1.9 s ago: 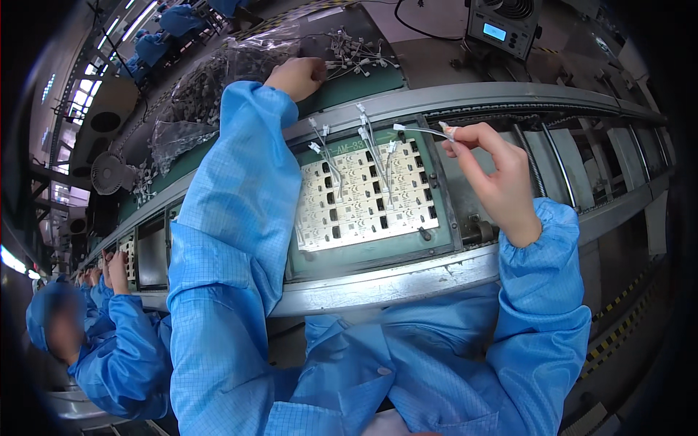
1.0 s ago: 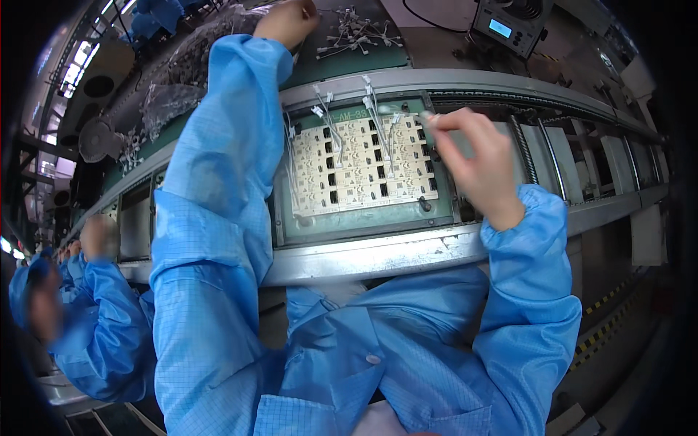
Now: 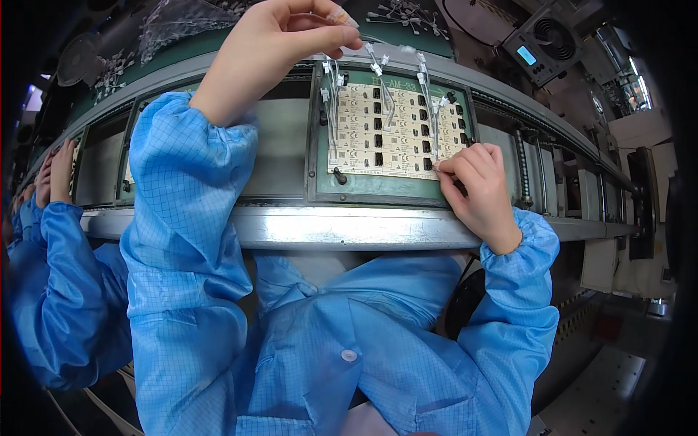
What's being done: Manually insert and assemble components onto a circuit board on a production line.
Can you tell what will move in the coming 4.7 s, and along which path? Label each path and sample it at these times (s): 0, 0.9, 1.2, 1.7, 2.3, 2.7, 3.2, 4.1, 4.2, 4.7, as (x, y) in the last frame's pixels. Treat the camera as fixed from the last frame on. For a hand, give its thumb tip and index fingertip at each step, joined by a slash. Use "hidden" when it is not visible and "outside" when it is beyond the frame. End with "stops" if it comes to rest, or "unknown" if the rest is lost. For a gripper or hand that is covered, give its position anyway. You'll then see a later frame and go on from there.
short gray cable with white connectors: (382, 41) (375, 55) (379, 78) (390, 89) (378, 101) (380, 105) hidden hidden hidden hidden
short gray cable with white connectors: hidden (419, 24) (411, 19) (414, 25) (420, 35) (425, 46) (387, 124) (387, 136) stops
left hand: (353, 30)/(349, 25) (363, 91)/(363, 85) (366, 109)/(365, 107) (376, 110)/(378, 106) (369, 142)/(371, 137) (383, 155)/(380, 153) (352, 103)/(350, 90) (390, 70)/(365, 58) (391, 70)/(371, 57) (387, 75)/(402, 69)
right hand: (446, 172)/(447, 170) (427, 35)/(433, 28) (415, 23)/(427, 17) outside (478, 15)/(475, 22) (499, 34)/(484, 30) (417, 158)/(414, 150) (444, 71)/(418, 52) (437, 70)/(412, 55) (461, 87)/(456, 79)

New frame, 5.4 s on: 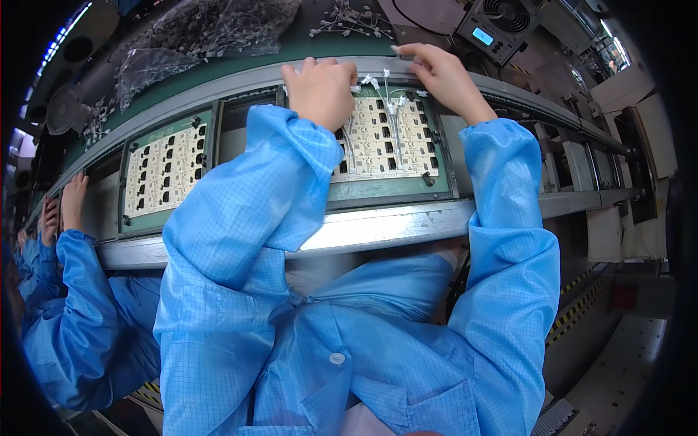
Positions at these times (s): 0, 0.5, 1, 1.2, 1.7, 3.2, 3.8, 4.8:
left hand: (336, 93)/(347, 84) (334, 92)/(344, 84) (335, 88)/(344, 81) (338, 90)/(347, 81) (340, 89)/(349, 79) (345, 80)/(356, 78) (297, 73)/(285, 66) (309, 79)/(315, 67)
right hand: (410, 69)/(399, 54) (390, 69)/(388, 65) (403, 76)/(402, 72) (409, 79)/(410, 72) (418, 78)/(424, 76) (373, 85)/(367, 70) (369, 70)/(374, 65) (337, 89)/(329, 75)

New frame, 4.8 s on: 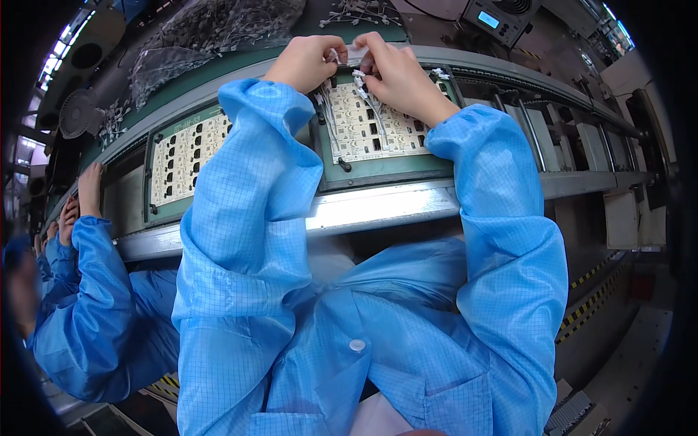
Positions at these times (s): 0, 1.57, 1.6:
left hand: (336, 63)/(341, 52) (334, 69)/(349, 65) (335, 70)/(350, 66)
right hand: (365, 72)/(356, 59) (373, 66)/(371, 61) (376, 63)/(373, 58)

